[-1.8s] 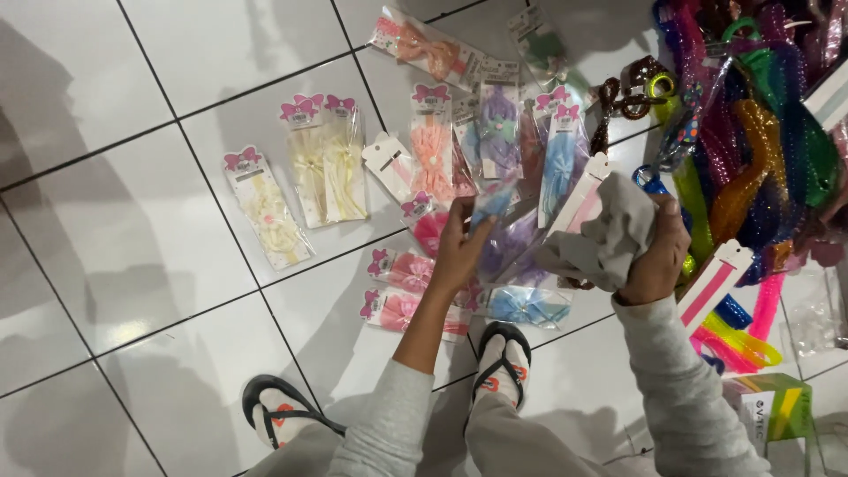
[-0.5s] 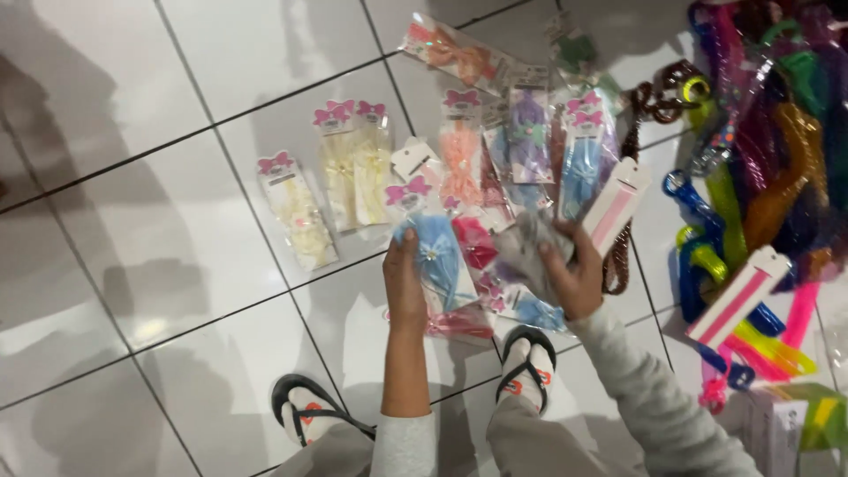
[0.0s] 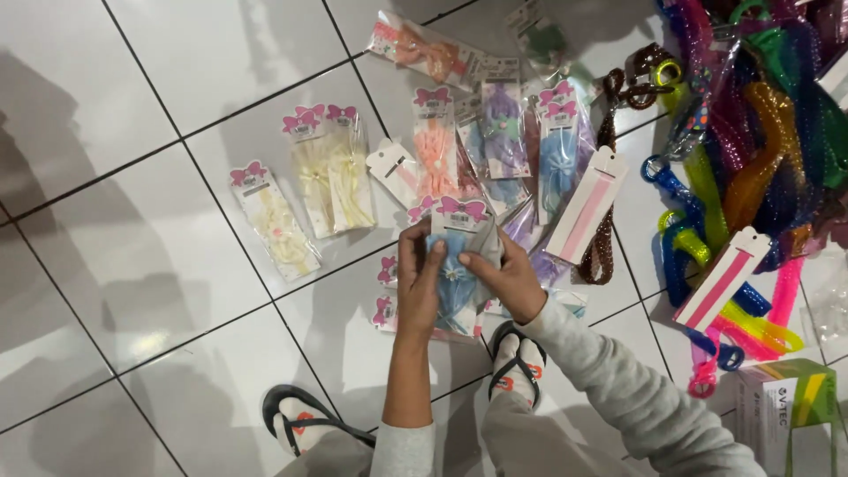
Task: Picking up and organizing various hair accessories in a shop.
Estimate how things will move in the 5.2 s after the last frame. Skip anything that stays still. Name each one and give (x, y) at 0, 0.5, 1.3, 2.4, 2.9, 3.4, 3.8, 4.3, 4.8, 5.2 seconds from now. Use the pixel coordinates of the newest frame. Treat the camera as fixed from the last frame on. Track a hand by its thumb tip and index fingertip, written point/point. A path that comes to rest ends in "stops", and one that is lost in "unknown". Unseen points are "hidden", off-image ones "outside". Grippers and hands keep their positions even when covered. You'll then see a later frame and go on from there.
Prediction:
grey cleaning cloth: (492, 252) (479, 308) (530, 269) (454, 322) (478, 315) (533, 284) (543, 278) (557, 282) (547, 289) (576, 232)
packaged blue bow headband: (457, 265) (419, 246) (346, 260) (286, 201) (322, 183) (334, 179) (329, 198) stops
packaged blue bow headband: (558, 159) (558, 159) (558, 159) (558, 159) (558, 159) (558, 159) (548, 190) (553, 217) (521, 282) (502, 276)
left hand: (439, 244)/(433, 226) (383, 248)/(365, 225) (347, 262)/(417, 213) (347, 193)/(283, 196) (366, 209)/(291, 174) (356, 206)/(282, 179) (389, 209)/(309, 199) (457, 255)/(403, 226) (479, 255)/(465, 207) (477, 248)/(471, 222)
right hand: (464, 259)/(466, 231) (461, 313)/(464, 277) (510, 299)/(519, 262) (460, 339)/(449, 314) (481, 319)/(475, 294) (538, 243)/(548, 227) (538, 229)/(566, 208) (558, 229)/(581, 204) (534, 261)/(531, 232) (588, 226)/(607, 191)

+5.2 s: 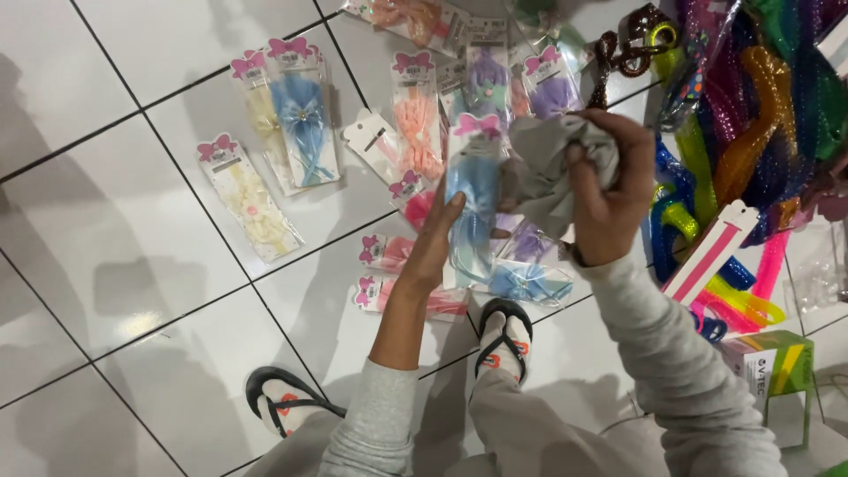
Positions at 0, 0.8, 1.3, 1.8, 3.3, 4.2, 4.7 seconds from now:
grey cleaning cloth: (556, 170) (449, 246) (441, 264) (432, 213) (495, 230) (441, 276) (482, 204)
packaged blue bow headband: (473, 199) (391, 175) (391, 188) (405, 166) (453, 203) (445, 190) (438, 218)
left hand: (457, 197)/(452, 174) (381, 175)/(387, 147) (375, 187)/(391, 157) (372, 192)/(419, 165) (456, 219)/(427, 193) (408, 210)/(437, 217) (420, 222)/(454, 212)
right hand: (569, 161)/(588, 122) (451, 300)/(434, 276) (439, 301)/(429, 274) (431, 290)/(424, 237) (476, 244)/(475, 230) (439, 317)/(426, 269) (493, 214)/(487, 177)

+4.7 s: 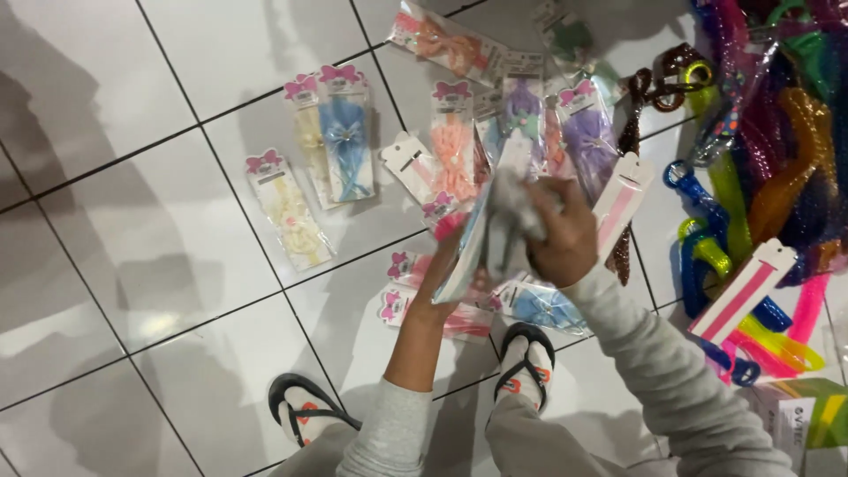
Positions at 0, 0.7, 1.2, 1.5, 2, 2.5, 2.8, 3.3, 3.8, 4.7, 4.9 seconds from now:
grey cleaning cloth: (511, 219) (659, 229) (566, 321) (537, 328) (548, 291) (547, 232) (512, 270) (507, 246) (555, 240) (505, 277) (512, 287)
packaged blue bow headband: (480, 225) (325, 134) (339, 128) (357, 119) stops
packaged blue bow headband: (543, 305) (543, 305) (522, 301) (518, 287) (531, 244) (517, 274) (499, 224) (503, 233) (512, 258) (455, 213) (453, 209)
left hand: (448, 233)/(482, 225) (331, 156)/(294, 129) (340, 157)/(285, 125) (368, 167)/(306, 141) (515, 239)/(520, 216) (496, 229)/(514, 224) (456, 205)/(505, 209) (461, 212)/(506, 224) (478, 230)/(497, 227) (426, 190)/(461, 187) (423, 190)/(449, 185)
right hand: (522, 229)/(518, 192) (715, 209)/(704, 205) (524, 319)/(508, 279) (528, 307)/(530, 283) (563, 247)/(570, 228) (528, 264)/(545, 230) (482, 326)/(477, 308) (494, 283)/(485, 274) (568, 203)/(572, 185) (487, 321)/(472, 301) (518, 294)/(509, 277)

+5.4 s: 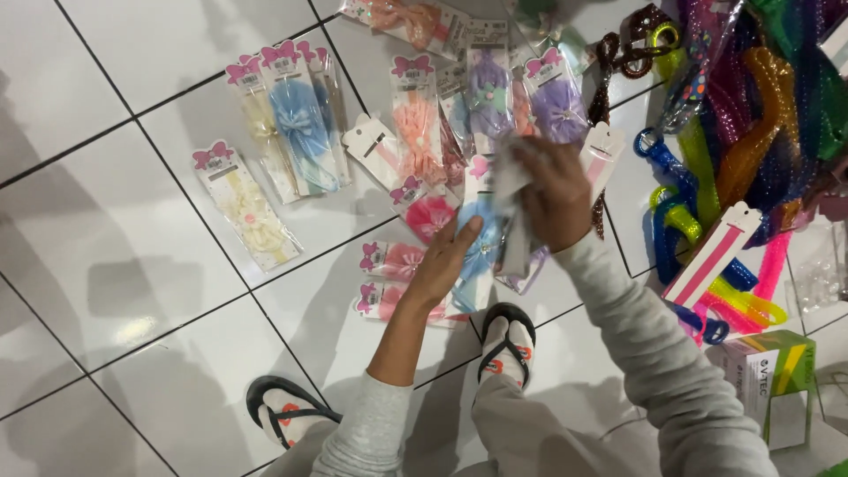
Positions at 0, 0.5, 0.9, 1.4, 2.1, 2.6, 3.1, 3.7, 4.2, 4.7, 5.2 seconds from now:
grey cleaning cloth: (513, 192) (526, 207) (483, 274) (436, 278) (417, 275) (433, 295) (507, 257) (563, 228) (558, 226) (422, 233) (445, 266)
packaged blue bow headband: (477, 238) (478, 228) (445, 211) (407, 193) (393, 182) (251, 119) (264, 117) (260, 133) stops
packaged light pink bow headband: (396, 260) (396, 260) (396, 260) (396, 260) (396, 260) (396, 260) (396, 260) (408, 255) (402, 260) (371, 266) (317, 253)
left hand: (472, 219)/(478, 208) (473, 215)/(464, 185) (432, 195)/(407, 172) (374, 185)/(399, 141) (368, 186)/(395, 150) (295, 133)/(216, 109) (316, 127)/(237, 95) (390, 257)/(348, 234) (389, 257)/(386, 243) (386, 242)/(400, 226) (342, 223)/(364, 208)
right hand: (535, 185)/(517, 153) (525, 201)/(522, 170) (469, 261)/(476, 229) (447, 307)/(425, 272) (427, 309)/(399, 289) (455, 293)/(435, 279) (539, 251)/(528, 229) (600, 219)/(597, 198) (592, 224)/(588, 202) (409, 295)/(394, 250) (449, 309)/(419, 289)

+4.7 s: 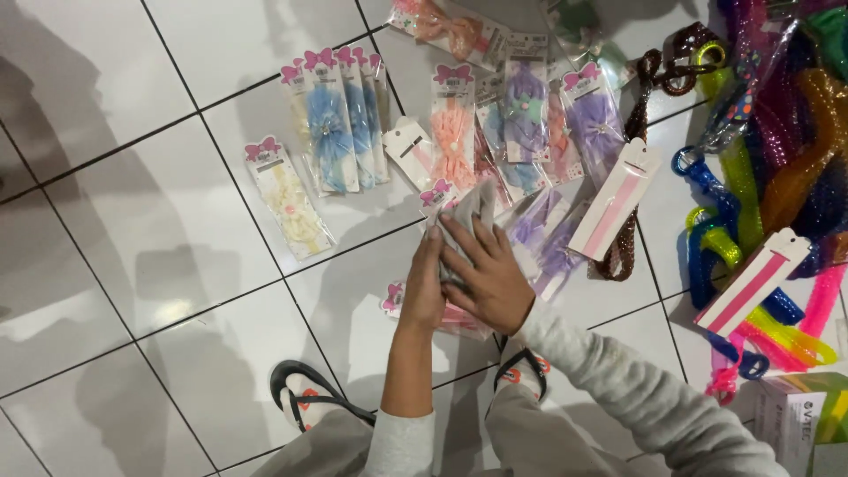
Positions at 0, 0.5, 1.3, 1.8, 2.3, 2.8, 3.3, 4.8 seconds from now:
grey cleaning cloth: (469, 228) (485, 265) (487, 267) (503, 280) (490, 315) (435, 314) (449, 253) (542, 216)
packaged light pink bow headband: (452, 245) (423, 225) (439, 246) (453, 222) (417, 233) (409, 235) (425, 248) (437, 212)
left hand: (430, 234)/(443, 221) (390, 210)/(411, 199) (429, 209)/(440, 185) (443, 219)/(450, 211) (410, 213)/(418, 206) (429, 221)/(465, 197) (447, 199)/(479, 178) (455, 224)/(449, 203)
right hand: (448, 289)/(440, 242) (483, 308)/(458, 284) (463, 296)/(470, 246) (491, 281)/(495, 257) (490, 318)/(493, 285) (447, 333)/(414, 315) (445, 256)/(431, 236) (539, 240)/(541, 199)

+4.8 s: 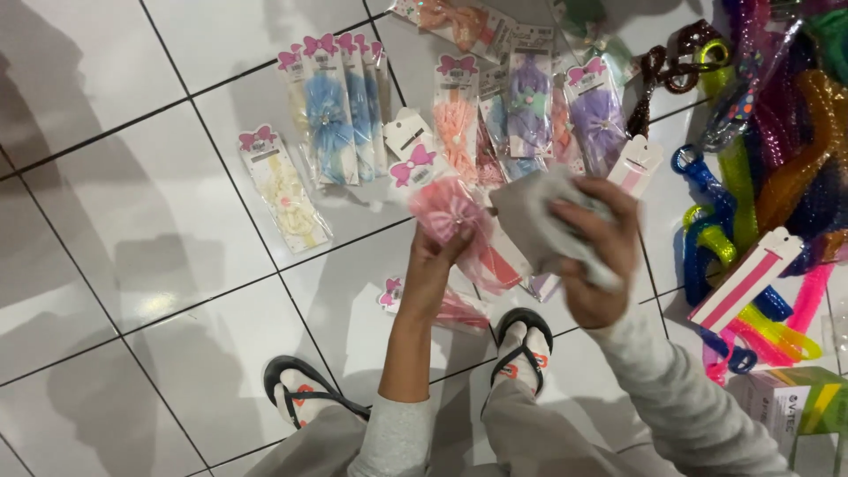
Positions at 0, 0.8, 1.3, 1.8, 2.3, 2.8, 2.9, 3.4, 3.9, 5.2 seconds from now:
grey cleaning cloth: (554, 225) (525, 257) (522, 297) (527, 308) (508, 295) (524, 238) (522, 249) (505, 280) (511, 243) (494, 279)
packaged light pink bow headband: (454, 219) (386, 234) (400, 236) (410, 238) (392, 229) stops
packaged light pink bow headband: (441, 306) (441, 306) (435, 305) (451, 335) (475, 245) (514, 218) (505, 216) (466, 225) (452, 222) (436, 250)
left hand: (462, 230)/(455, 208) (372, 230)/(371, 234) (397, 236)/(360, 218) (392, 237)/(356, 219) (440, 237)/(464, 221) (493, 249)/(519, 238) (488, 251)/(511, 235) (435, 227)/(474, 214) (418, 224)/(441, 202) (428, 230)/(458, 198)
right hand: (551, 248)/(553, 208) (535, 262)/(526, 239) (472, 322)/(449, 286) (481, 328)/(478, 313) (501, 267)/(501, 254) (503, 270)/(519, 221) (497, 280)/(506, 238) (501, 322)/(478, 291) (512, 266)/(518, 224) (483, 343)/(459, 325)

